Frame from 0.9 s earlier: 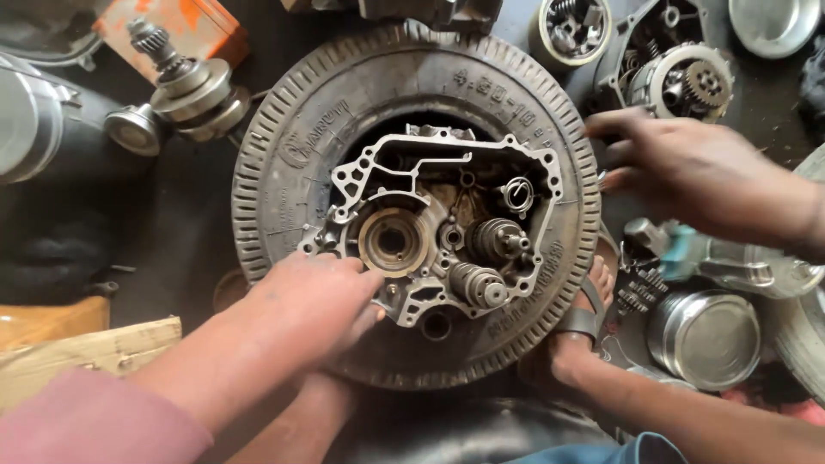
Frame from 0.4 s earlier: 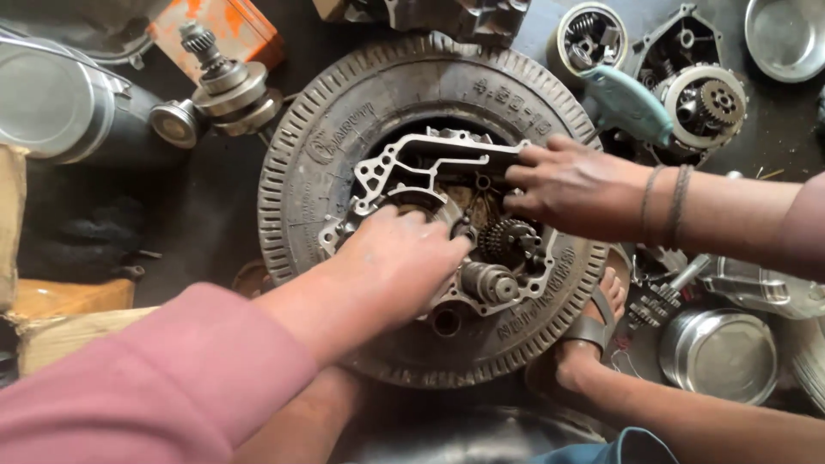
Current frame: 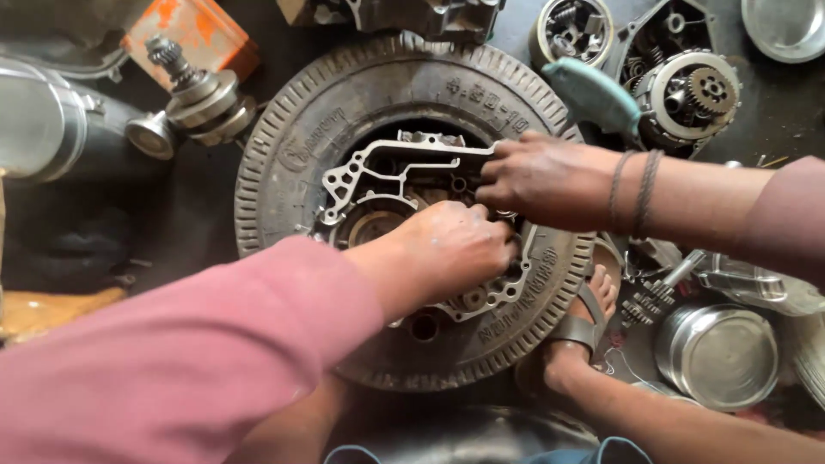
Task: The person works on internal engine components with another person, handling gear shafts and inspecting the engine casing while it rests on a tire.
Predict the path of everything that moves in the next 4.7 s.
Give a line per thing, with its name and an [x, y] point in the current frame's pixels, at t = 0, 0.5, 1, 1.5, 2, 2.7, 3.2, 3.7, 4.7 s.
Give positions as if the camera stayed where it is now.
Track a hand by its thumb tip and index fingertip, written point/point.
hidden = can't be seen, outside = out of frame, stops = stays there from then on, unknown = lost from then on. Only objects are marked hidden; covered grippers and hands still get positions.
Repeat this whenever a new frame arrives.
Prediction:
teal-handled tool: [590, 97] [601, 47] [599, 112] [601, 115] [618, 92] [616, 135] [637, 142] [640, 132] [650, 130]
left hand: [483, 257]/[479, 256] [495, 249]/[481, 242] [453, 210]/[422, 254] [457, 222]/[436, 240] [486, 268]/[461, 263] [486, 189]/[451, 237] [489, 246]/[477, 238] [483, 190]/[472, 242] [427, 198]/[409, 238]
right hand: [517, 210]/[488, 201] [508, 171]/[484, 162] [517, 196]/[494, 196] [524, 198]/[488, 197] [528, 186]/[492, 176] [516, 208]/[500, 199] [536, 212]/[514, 195] [521, 205]/[519, 193] [556, 202]/[528, 197]

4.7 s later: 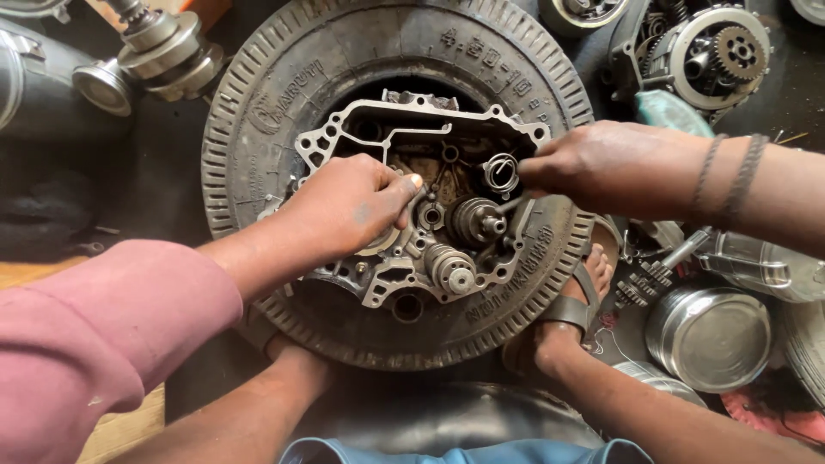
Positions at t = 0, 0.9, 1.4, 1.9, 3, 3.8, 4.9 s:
teal-handled tool: [670, 116] [712, 135] [678, 76] [669, 87] [651, 79] [676, 94] [666, 48]
left hand: [416, 183]/[395, 227] [390, 208]/[371, 229] [372, 221]/[354, 246] [364, 222]/[347, 249] [350, 233]/[338, 244] [342, 243]/[324, 254] [334, 248]/[320, 255]
right hand: [558, 192]/[528, 185] [593, 226]/[576, 228] [539, 185]/[504, 174] [565, 193]/[537, 192] [576, 208]/[569, 204] [573, 203]/[561, 202] [548, 175]/[525, 163]

